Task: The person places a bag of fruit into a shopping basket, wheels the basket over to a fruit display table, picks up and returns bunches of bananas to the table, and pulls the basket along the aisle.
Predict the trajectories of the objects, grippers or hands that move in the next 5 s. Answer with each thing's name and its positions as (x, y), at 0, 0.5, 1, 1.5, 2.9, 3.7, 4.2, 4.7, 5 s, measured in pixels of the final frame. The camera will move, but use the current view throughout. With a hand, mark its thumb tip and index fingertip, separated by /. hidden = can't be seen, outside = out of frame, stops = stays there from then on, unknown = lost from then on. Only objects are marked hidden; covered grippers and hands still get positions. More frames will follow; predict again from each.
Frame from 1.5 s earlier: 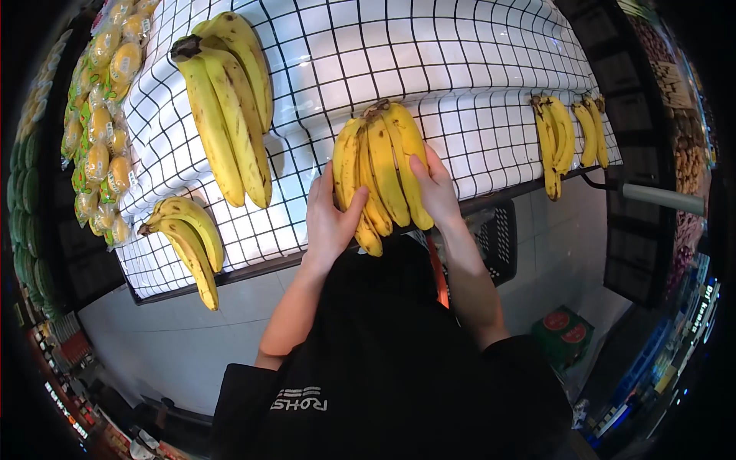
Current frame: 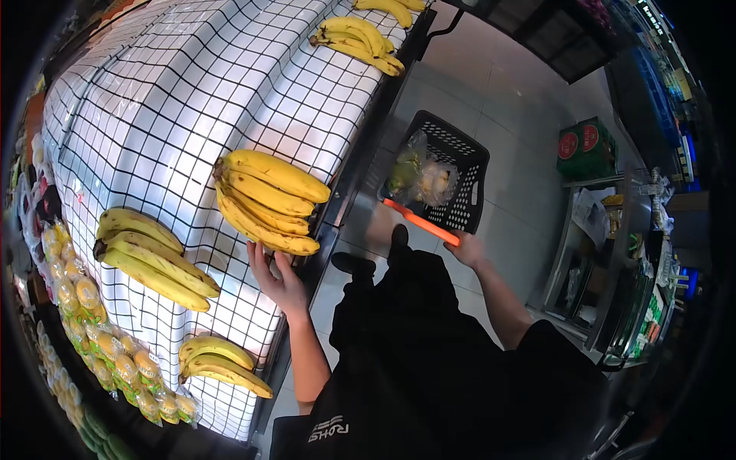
black shopping basket with orange handle: (437, 176) (458, 173) (482, 170) (481, 151) (515, 80) (519, 56) (509, 33) (498, 21) (490, 9)
clear bag of green fruit: (405, 169) (437, 161) (469, 159) (466, 139) (503, 72) (508, 51) (495, 29) (483, 18) (478, 8)
left hand: (277, 253)/(258, 242) (269, 260)/(251, 255) (452, 206)/(445, 196) (457, 194)/(444, 198) (504, 107)/(489, 107) (516, 82)/(506, 85) (521, 62)/(513, 68) (516, 49)/(511, 55) (510, 35)/(506, 42)
right hand: (445, 245)/(450, 233) (445, 244)/(448, 233) (449, 242)/(451, 236) (460, 221)/(461, 211) (509, 107)/(506, 119) (522, 81)/(520, 90) (523, 61)/(522, 67) (519, 45)/(518, 50) (511, 31)/(510, 35)

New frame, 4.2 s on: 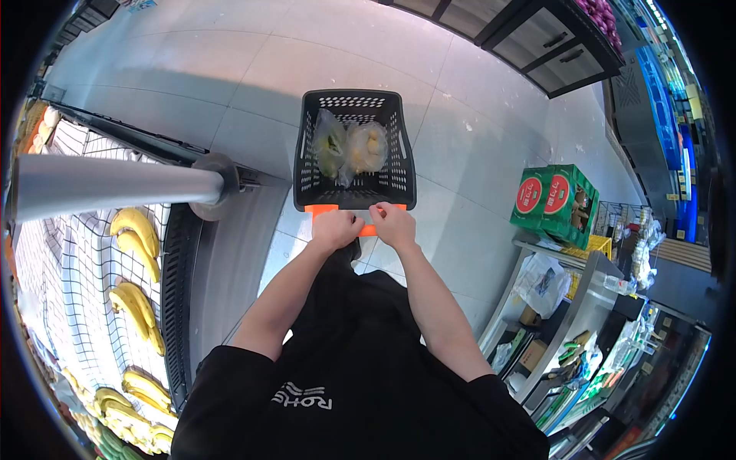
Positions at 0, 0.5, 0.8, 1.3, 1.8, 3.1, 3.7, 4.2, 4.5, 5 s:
black shopping basket with orange handle: (354, 149) (344, 116) (336, 88) (323, 59) (294, 46) (209, 29) (185, 30) (163, 36) (152, 42) (140, 48)
clear bag of green fruit: (329, 146) (316, 117) (313, 93) (311, 64) (282, 53) (201, 42) (178, 38) (157, 46) (146, 53) (135, 59)
left hand: (359, 221)/(348, 227) (366, 181)/(356, 192) (363, 144)/(356, 159) (352, 111)/(348, 126) (329, 80)/(327, 95) (241, 27)/(245, 39) (212, 25)/(215, 34) (187, 26)/(190, 35) (174, 30)/(177, 37) (158, 35)/(161, 41)
right hand: (373, 209)/(378, 209) (377, 166)/(383, 167) (373, 130)/(377, 131) (358, 92)/(365, 96) (333, 64)/(341, 69) (242, 20)/(249, 22) (212, 19)/(221, 20) (187, 22)/(195, 23) (175, 26)/(183, 27) (162, 31)/(168, 31)

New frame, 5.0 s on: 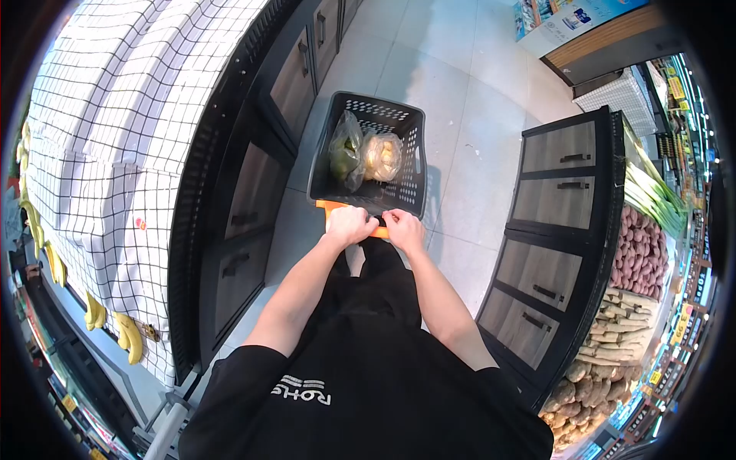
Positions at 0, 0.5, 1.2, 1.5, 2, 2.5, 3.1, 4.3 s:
black shopping basket with orange handle: (369, 156) (381, 114) (391, 84) (392, 69) (390, 43) (387, 35) (392, 32) (384, 69)
clear bag of green fruit: (346, 153) (366, 101) (384, 68) (384, 54) (371, 30) (365, 22) (375, 14) (366, 53)
left hand: (372, 221)/(360, 225) (380, 167)/(367, 174) (389, 124)/(374, 132) (392, 103)/(377, 111) (399, 69)/(387, 79) (398, 57)/(387, 68) (401, 50)/(389, 60) (369, 60)/(373, 78)
right hand: (387, 213)/(390, 214) (392, 162)/(395, 170) (398, 124)/(400, 135) (402, 103)/(403, 114) (410, 71)/(410, 78) (408, 60)/(410, 68) (408, 60)/(408, 69) (369, 43)/(374, 42)

